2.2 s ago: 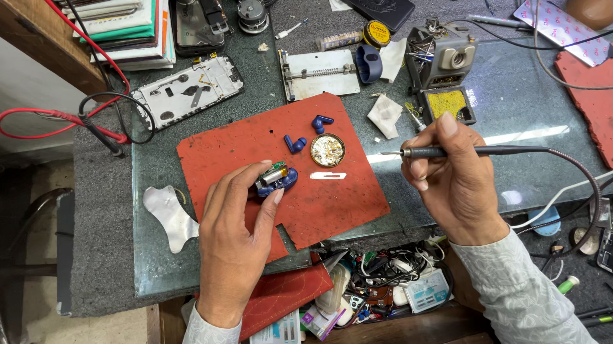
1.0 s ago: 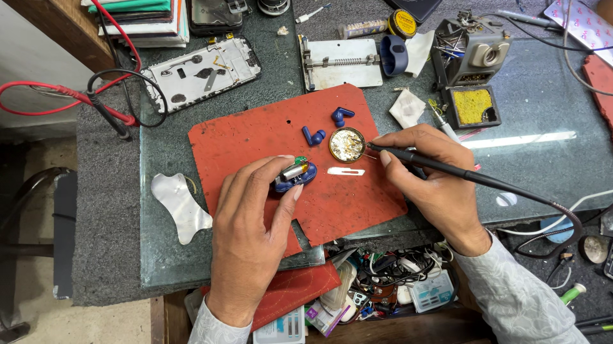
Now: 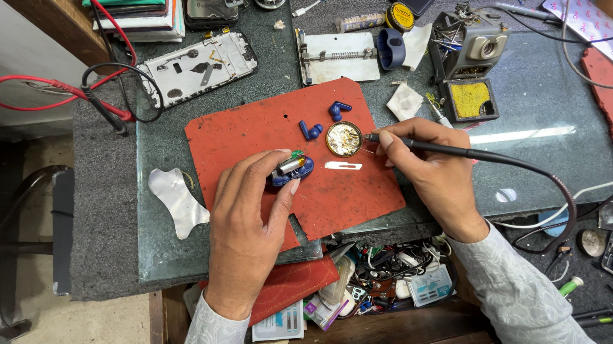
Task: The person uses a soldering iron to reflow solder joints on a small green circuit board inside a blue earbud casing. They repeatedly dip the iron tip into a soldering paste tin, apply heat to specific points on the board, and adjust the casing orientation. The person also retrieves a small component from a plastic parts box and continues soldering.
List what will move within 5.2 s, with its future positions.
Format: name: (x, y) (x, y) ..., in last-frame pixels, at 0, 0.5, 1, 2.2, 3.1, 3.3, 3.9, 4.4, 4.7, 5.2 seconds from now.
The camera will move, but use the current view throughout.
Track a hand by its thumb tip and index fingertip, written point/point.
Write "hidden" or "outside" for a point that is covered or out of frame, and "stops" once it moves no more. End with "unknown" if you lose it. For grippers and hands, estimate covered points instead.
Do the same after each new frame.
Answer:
black soldering iron: (436, 148) (436, 145) (423, 168) (357, 136) (340, 145) stops
right hand: (385, 137)/(381, 140) (390, 139)/(379, 142) (389, 158)/(378, 159) (352, 155)/(358, 151) (335, 162)/(342, 156) stops

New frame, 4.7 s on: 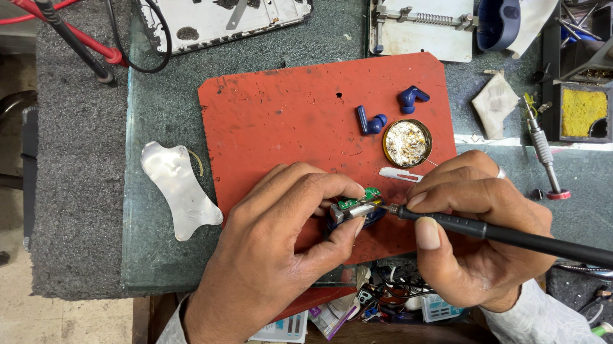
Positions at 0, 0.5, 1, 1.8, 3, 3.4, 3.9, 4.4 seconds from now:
black soldering iron: (490, 231) (490, 231) (491, 234) (501, 238) outside outside outside outside
blue earbud case with green circuit board: (358, 208) (358, 209) (360, 211) (359, 211) (385, 223) (394, 229) (368, 199) hidden
thin metal needle: (431, 162) (431, 162) (431, 162) (431, 162) hidden hidden hidden (487, 174)
left hand: (359, 228)/(350, 195) (360, 228)/(351, 196) (361, 230)/(349, 197) (362, 227)/(350, 197) (377, 241)/(396, 191) (382, 244)/(399, 201) (370, 220)/(361, 154) (436, 192)/(422, 136)
right hand: (427, 206)/(435, 197) (421, 207)/(431, 198) (422, 207)/(431, 199) (433, 212)/(444, 201) outside outside (462, 188)/(481, 177) (494, 188)/(512, 189)

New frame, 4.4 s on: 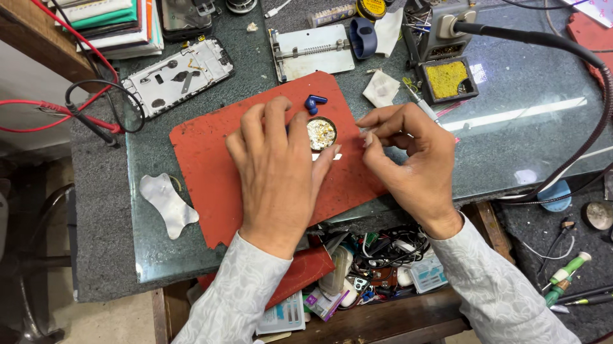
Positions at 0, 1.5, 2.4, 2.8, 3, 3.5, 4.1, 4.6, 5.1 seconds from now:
blue earbud case with green circuit board: hidden (272, 148) (272, 148) (267, 180) (275, 187) (291, 183) stops
round soldering paste tin: (321, 134) (323, 161) stops
thin metal needle: (364, 131) (333, 154) (368, 143) (335, 176) (318, 189) (321, 183) (311, 178) stops
left hand: (334, 153)/(303, 116) (308, 180)/(315, 134) (317, 181)/(267, 122) (279, 200)/(255, 160) (284, 208)/(265, 158) (298, 204)/(290, 163) (301, 207)/(294, 165) stops
right hand: (365, 137)/(374, 133) (344, 163)/(348, 157) (379, 141)/(394, 135) (346, 179)/(355, 173) (336, 193)/(345, 185) (334, 170)/(331, 165) (328, 172)/(324, 165) stops

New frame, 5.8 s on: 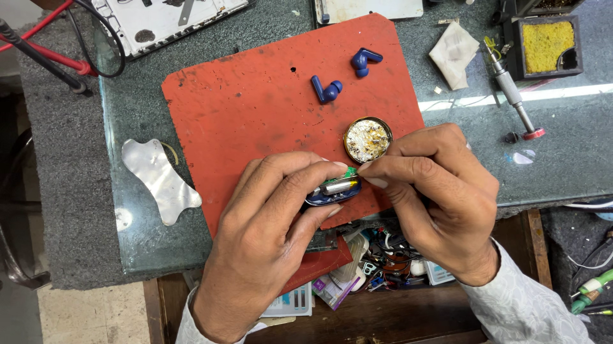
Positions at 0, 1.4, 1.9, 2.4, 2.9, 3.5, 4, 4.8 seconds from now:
black soldering iron: outside outside outside outside (470, 196) (445, 185) (448, 188) (460, 198)
blue earbud case with green circuit board: (334, 187) (326, 183) (318, 182) (286, 157) (282, 150) (282, 145) (284, 144) (288, 146)
thin metal needle: (349, 178) hidden (401, 116) stops
left hand: (338, 216)/(338, 167) (331, 204)/(324, 164) (319, 199)/(316, 169) (292, 174)/(274, 134) (284, 170)/(270, 129) (285, 166)/(275, 134) (285, 166)/(279, 140) (286, 168)/(281, 143)
right hand: (374, 172)/(371, 163) (410, 153)/(403, 145) outside outside (410, 166)/(408, 144) (395, 162)/(396, 143) (399, 158)/(399, 141) (408, 165)/(413, 155)

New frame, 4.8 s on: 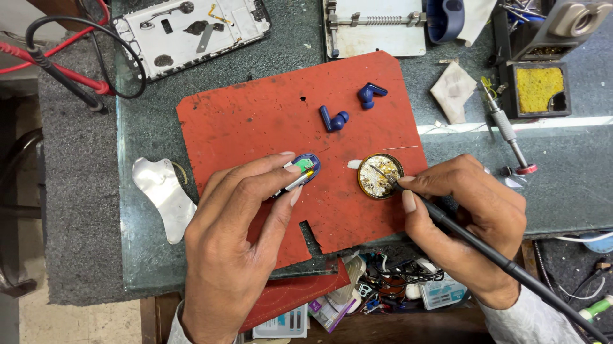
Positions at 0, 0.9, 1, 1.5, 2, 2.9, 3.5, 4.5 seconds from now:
black soldering iron: (460, 232) (486, 248) (481, 249) (482, 254) (480, 246) (457, 216) stops
blue earbud case with green circuit board: (298, 173) (309, 175) (313, 179) (351, 195) (348, 198) (334, 197) stops
left hand: (294, 194)/(291, 170) (302, 196)/(300, 174) (305, 197)/(303, 175) (343, 219)/(343, 199) (341, 220)/(342, 194) (334, 215)/(333, 184) stops
right hand: (409, 195)/(414, 186) (425, 202)/(430, 198) (425, 203)/(431, 199) (428, 210)/(436, 207) (434, 211)/(443, 202) (404, 201)/(415, 190) (396, 198)/(406, 185) (398, 201)/(404, 188)

